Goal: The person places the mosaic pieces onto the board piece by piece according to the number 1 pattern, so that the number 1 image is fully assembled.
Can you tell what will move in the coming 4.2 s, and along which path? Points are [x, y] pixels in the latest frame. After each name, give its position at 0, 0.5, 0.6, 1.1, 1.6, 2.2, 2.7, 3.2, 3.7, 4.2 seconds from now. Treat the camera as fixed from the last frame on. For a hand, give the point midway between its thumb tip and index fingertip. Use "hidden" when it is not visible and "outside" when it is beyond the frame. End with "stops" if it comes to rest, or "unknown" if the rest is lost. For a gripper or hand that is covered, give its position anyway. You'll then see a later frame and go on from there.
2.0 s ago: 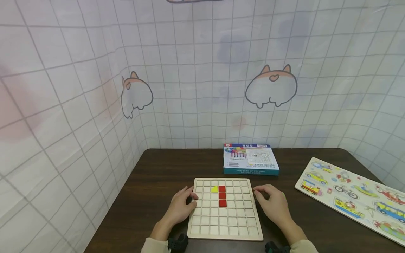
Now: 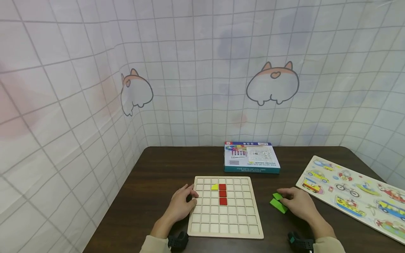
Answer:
green square mosaic tile: [278, 196] [277, 195] [277, 195] [276, 195] [277, 195] [277, 192] [269, 190] [251, 192] [239, 198] [232, 202]
right hand: [275, 193] [275, 194] [275, 194] [274, 193] [274, 194] [275, 191] [266, 187] [249, 189] [236, 196] [230, 200]

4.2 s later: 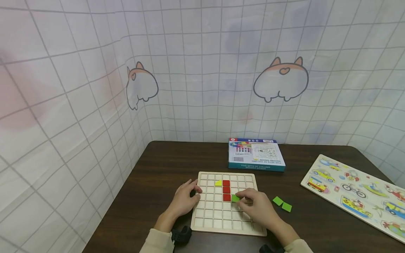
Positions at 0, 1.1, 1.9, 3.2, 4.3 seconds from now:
green square mosaic tile: [235, 199] [222, 204] [218, 205] stops
right hand: [234, 197] [221, 201] [218, 201] [223, 197] [270, 184]

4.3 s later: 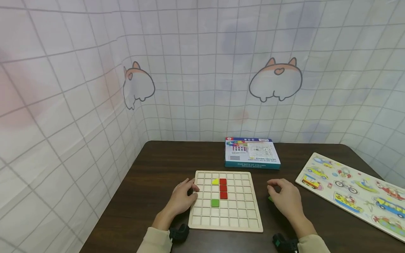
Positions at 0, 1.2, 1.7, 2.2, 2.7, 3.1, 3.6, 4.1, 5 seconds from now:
green square mosaic tile: [271, 199] [272, 195] [272, 194] [272, 191] [268, 191] [262, 191] [251, 195] [240, 200] [228, 204]
right hand: [266, 182] [270, 193] [270, 193] [271, 191] [267, 190] [261, 190] [249, 193] [239, 199] [228, 201]

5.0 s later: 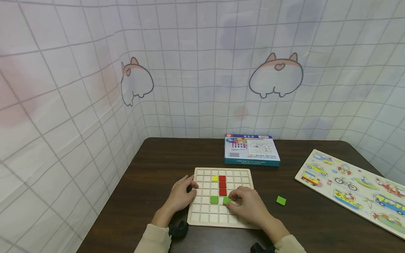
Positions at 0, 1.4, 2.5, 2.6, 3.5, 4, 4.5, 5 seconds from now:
green square mosaic tile: [281, 200] [281, 200] [281, 200] [281, 200] [281, 200] [273, 198] [273, 197] [271, 194]
right hand: [227, 199] [223, 198] [264, 180] [270, 180] [273, 195] [266, 194] [268, 195] [266, 192]

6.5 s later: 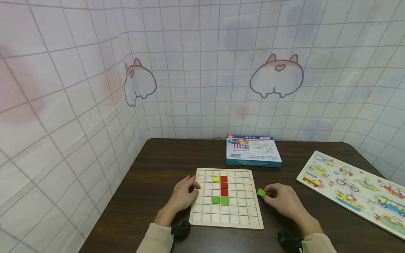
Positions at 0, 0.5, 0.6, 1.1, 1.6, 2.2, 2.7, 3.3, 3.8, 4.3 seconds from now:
green square mosaic tile: [261, 193] [255, 194] [253, 195] [249, 195] [243, 199] [238, 202] [235, 200] stops
right hand: [261, 192] [253, 193] [252, 192] [248, 194] [242, 198] [238, 200] [235, 199] [234, 199] [234, 199] [237, 194]

